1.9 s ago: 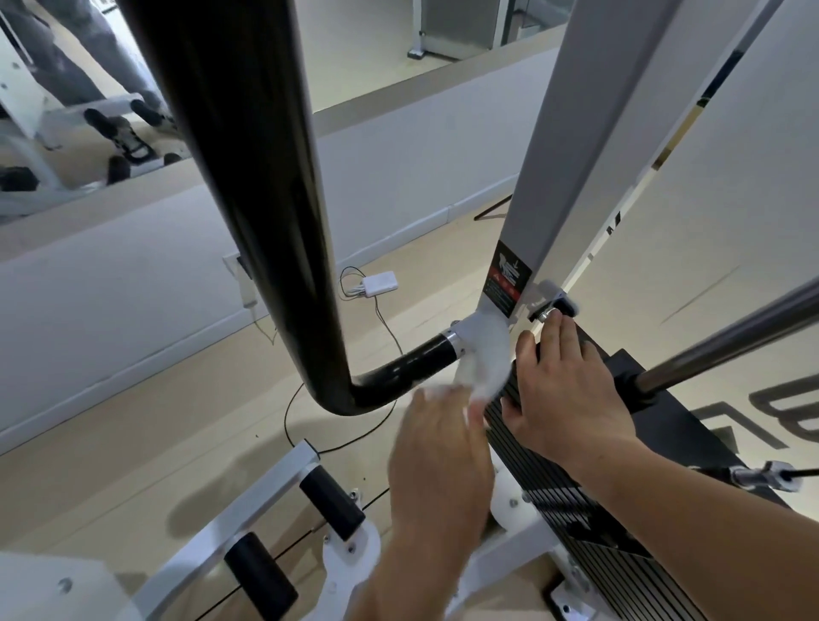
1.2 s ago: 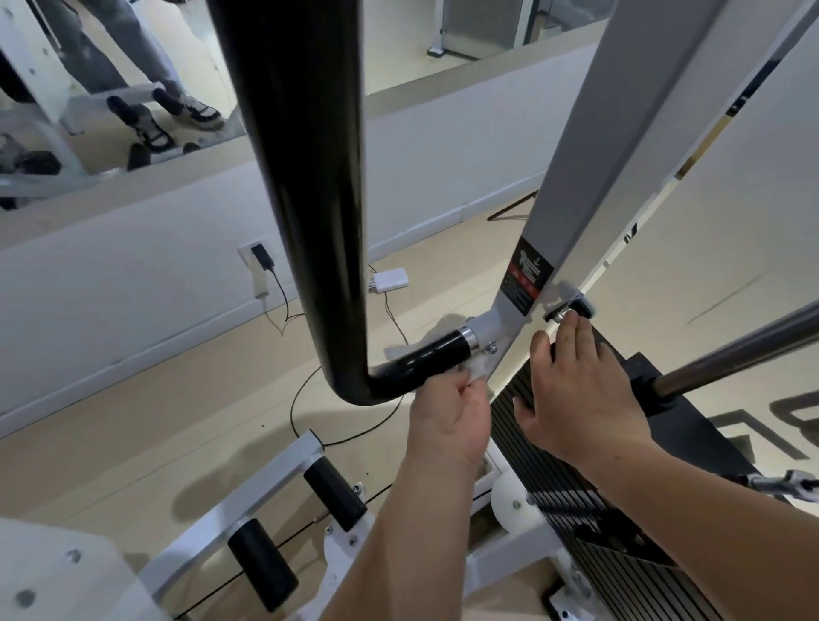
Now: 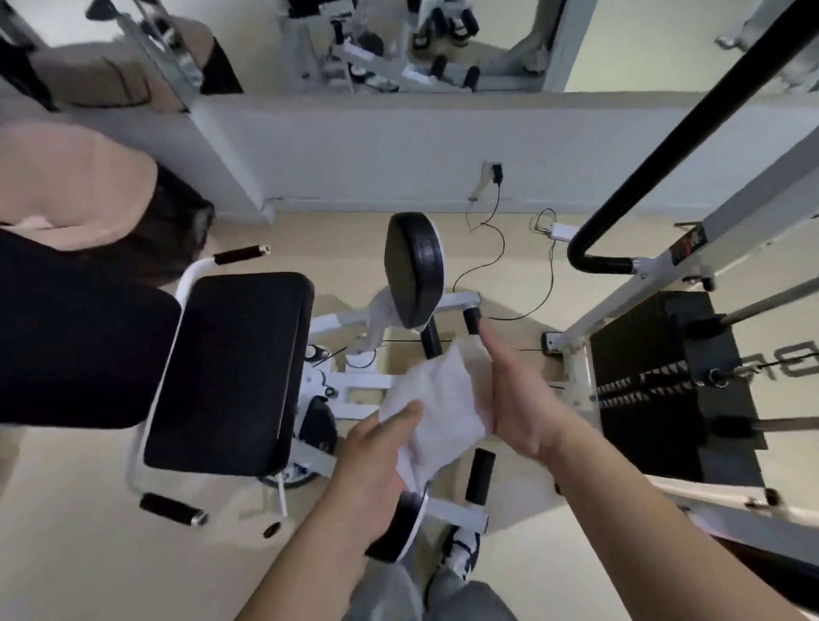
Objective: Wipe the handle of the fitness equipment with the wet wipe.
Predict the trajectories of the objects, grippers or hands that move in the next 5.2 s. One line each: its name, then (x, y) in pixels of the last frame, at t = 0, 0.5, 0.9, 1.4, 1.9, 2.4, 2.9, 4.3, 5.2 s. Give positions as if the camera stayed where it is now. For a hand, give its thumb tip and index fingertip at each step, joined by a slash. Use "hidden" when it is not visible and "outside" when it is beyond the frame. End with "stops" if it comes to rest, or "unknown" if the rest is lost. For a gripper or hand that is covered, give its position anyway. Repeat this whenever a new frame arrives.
white wet wipe: (438, 412) (248, 544) outside (73, 606) (117, 491) (179, 501) (175, 528) (170, 512) (171, 514)
left hand: (430, 407)/(432, 403) (220, 507)/(240, 501) (61, 578)/(106, 574) (53, 576)/(85, 569) (119, 508)/(108, 527) (191, 522)/(197, 498) (188, 524)/(188, 512) (154, 517)/(171, 508) (179, 538)/(187, 519)
right hand: (475, 321)/(431, 366) (290, 474)/(282, 489) (140, 540)/(153, 553) (159, 588)/(157, 601) (171, 534)/(175, 530) (203, 506)/(203, 526) (200, 510)/(208, 521) (195, 515)/(202, 523) (202, 510)/(210, 514)

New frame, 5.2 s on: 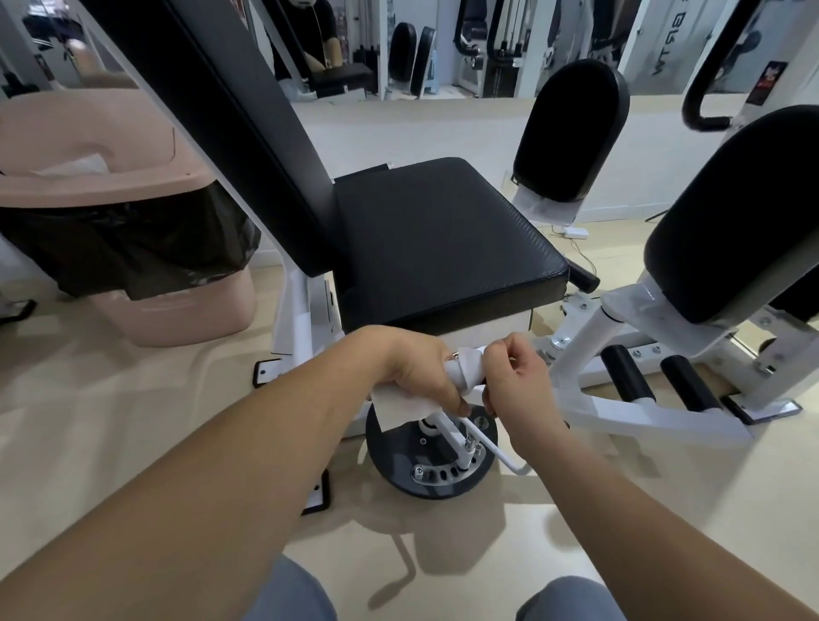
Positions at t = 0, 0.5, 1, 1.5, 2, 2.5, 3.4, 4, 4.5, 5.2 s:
white wet wipe: (429, 388) (468, 366) (480, 365) (470, 363) (493, 364) (490, 362) (489, 364) (457, 362) (417, 372) (416, 362)
left hand: (467, 413)/(453, 399) (467, 386)/(454, 372) (474, 378)/(469, 352) (470, 405)/(474, 376) (483, 373)/(484, 361) (477, 378)/(473, 369) (480, 382)/(472, 365) (445, 388)/(439, 375) (490, 400)/(481, 359) (471, 406)/(448, 372)
right hand: (491, 350)/(498, 367) (489, 339)/(501, 367) (532, 301)/(543, 272) (520, 299)/(532, 292) (523, 290)/(535, 290) (522, 295)/(534, 293) (521, 299)/(527, 292) (492, 347)/(495, 374) (505, 367)/(506, 384) (507, 346)/(491, 362)

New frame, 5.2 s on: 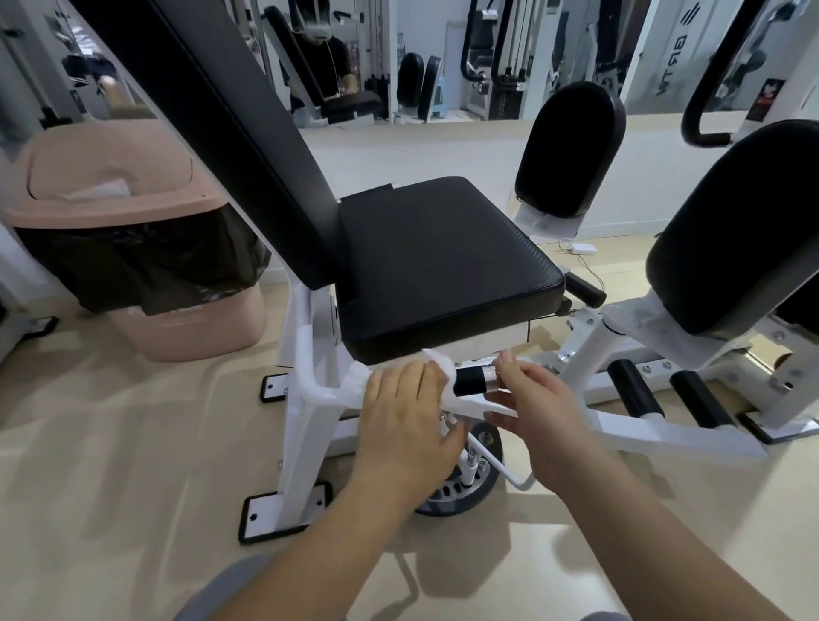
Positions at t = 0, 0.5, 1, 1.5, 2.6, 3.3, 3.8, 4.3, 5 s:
white wet wipe: (409, 371) (476, 398) (425, 354) (435, 464) (502, 473) (625, 455) (509, 454) (506, 461) (520, 449)
left hand: (464, 416)/(442, 382) (482, 342)/(473, 368) (427, 344)/(417, 387) (392, 432)/(413, 431) (488, 426)/(504, 431) (523, 467)/(538, 462) unknown
right hand: (499, 356)/(483, 372) (485, 415)/(484, 433) (503, 375)/(482, 396) (514, 410)/(486, 428) (559, 414)/(500, 429) (640, 444)/(614, 440) (517, 435)/(526, 451) (504, 464)/(513, 455) (529, 457)/(526, 444)

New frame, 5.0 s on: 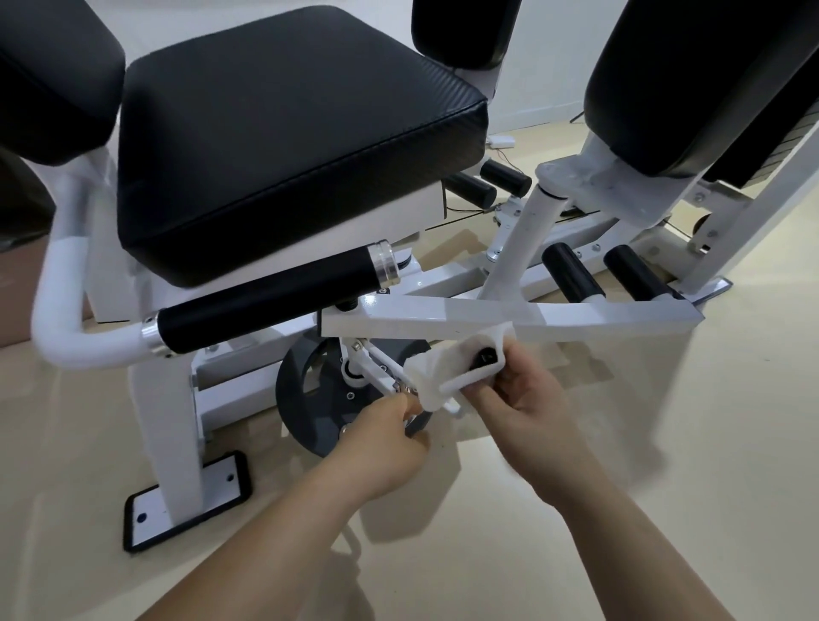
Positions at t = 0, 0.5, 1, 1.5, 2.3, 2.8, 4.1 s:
white wet wipe: (452, 366) (457, 363) (454, 378) (458, 384) (478, 349) (460, 363) (675, 116)
left hand: (428, 431)/(436, 409) (417, 442)/(418, 416) (426, 427)/(435, 423) (432, 423)/(427, 430) (443, 429)/(450, 407) (437, 419)/(434, 426) (455, 344)/(520, 332)
right hand: (465, 375)/(459, 358) (472, 363)/(470, 356) (476, 365)/(457, 367) (470, 361)/(454, 364) (482, 344)/(471, 336) (476, 353)/(463, 349) outside/(638, 92)

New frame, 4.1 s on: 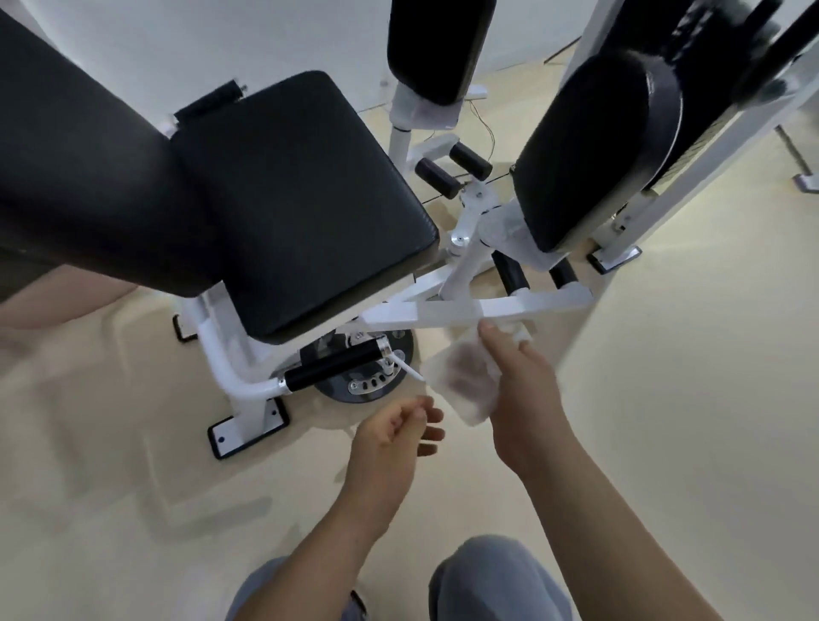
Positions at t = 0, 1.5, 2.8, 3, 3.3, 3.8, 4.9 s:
white wet wipe: (471, 371) outside outside (134, 16) (202, 100) (229, 101) (226, 101)
left hand: (415, 414)/(435, 409) outside outside/(120, 7) (144, 16)/(145, 35) (210, 93)/(220, 113) (228, 118)/(224, 103) (234, 109)/(224, 116)
right hand: (480, 321)/(476, 333) outside (213, 25)/(220, 44) (237, 61)/(243, 79) (245, 73)/(253, 95) stops

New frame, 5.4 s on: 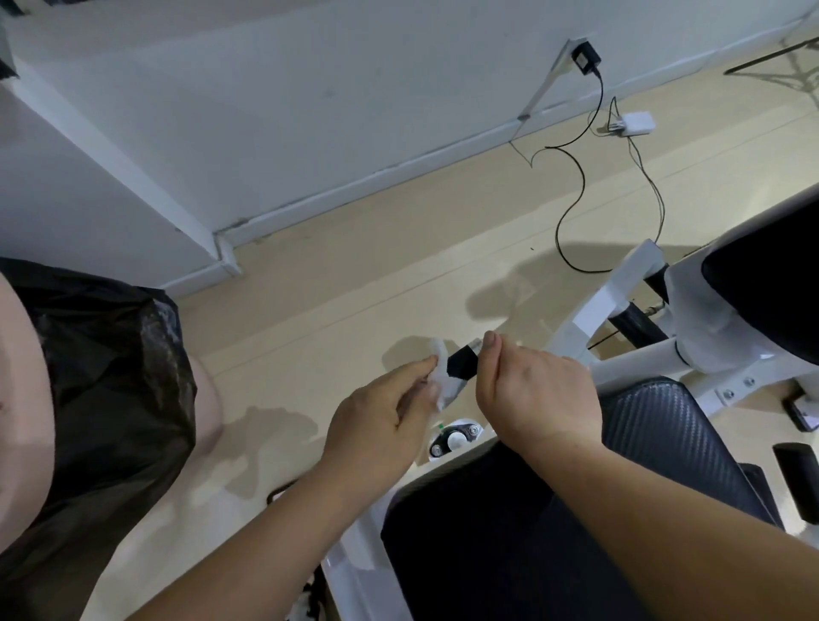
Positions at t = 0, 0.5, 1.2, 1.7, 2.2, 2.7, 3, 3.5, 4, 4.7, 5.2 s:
white wet wipe: (439, 378) (452, 378) (438, 385) (425, 393) (423, 397) (428, 396) (437, 390) (423, 395) (488, 355) (444, 398) (453, 389)
left hand: (433, 373)/(437, 348) (445, 382)/(440, 366) (452, 414)/(428, 404) (423, 411)/(412, 406) (404, 418)/(405, 408) (419, 402)/(412, 385) (442, 392)/(428, 379) (436, 400)/(427, 378) (494, 368)/(489, 347) (447, 426)/(425, 367) (452, 416)/(452, 361)
right hand: (497, 336)/(505, 377) (495, 337)/(506, 379) (495, 335)/(505, 374) (493, 335)/(504, 377) (494, 335)/(506, 380) (494, 333)/(503, 378) (493, 334)/(504, 378) (516, 344)/(541, 383) (521, 365)/(554, 394) stops

